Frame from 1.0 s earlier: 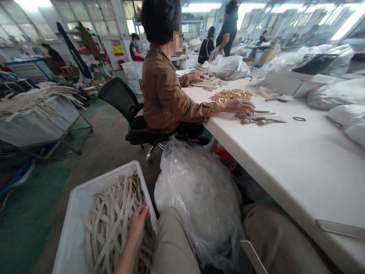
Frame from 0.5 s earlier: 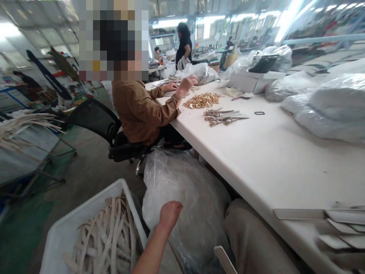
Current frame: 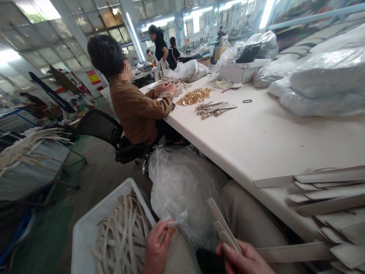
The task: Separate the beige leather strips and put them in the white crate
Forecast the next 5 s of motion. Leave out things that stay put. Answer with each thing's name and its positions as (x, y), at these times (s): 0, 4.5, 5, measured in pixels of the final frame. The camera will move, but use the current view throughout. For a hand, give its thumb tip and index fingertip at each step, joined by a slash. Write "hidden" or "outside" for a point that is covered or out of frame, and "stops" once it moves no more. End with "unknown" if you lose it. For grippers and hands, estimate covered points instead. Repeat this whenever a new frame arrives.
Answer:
bunch of beige leather strips: (227, 236) (209, 197) (205, 211)
small piece of clear plastic film: (176, 220) hidden (192, 228)
right hand: (215, 237)/(211, 250) (192, 203)/(192, 200) (191, 216)/(187, 212)

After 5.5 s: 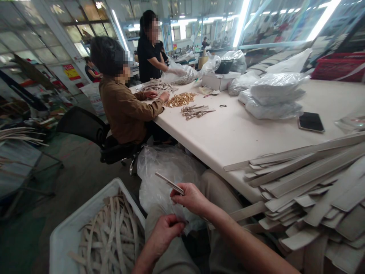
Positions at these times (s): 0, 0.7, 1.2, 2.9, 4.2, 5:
bunch of beige leather strips: (182, 193) (183, 221) (182, 228) (182, 200) (183, 217) (173, 225)
small piece of clear plastic film: (180, 215) (94, 243) (140, 228) hidden (153, 218) (153, 219)
left hand: (187, 227)/(188, 228) (116, 229)/(114, 230) (149, 232)/(152, 238) (162, 244)/(162, 257) (158, 217)/(158, 217) (163, 221)/(163, 217)
right hand: (175, 200)/(172, 199) (173, 225)/(178, 229) (173, 239)/(177, 238) (171, 208)/(174, 210) (173, 222)/(171, 212) (175, 228)/(163, 214)

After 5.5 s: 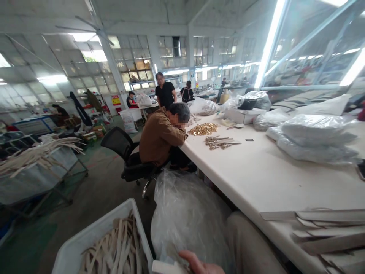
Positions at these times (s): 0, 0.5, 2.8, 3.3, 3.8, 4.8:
bunch of beige leather strips: outside outside (216, 221) (213, 221) (209, 242) (189, 261)

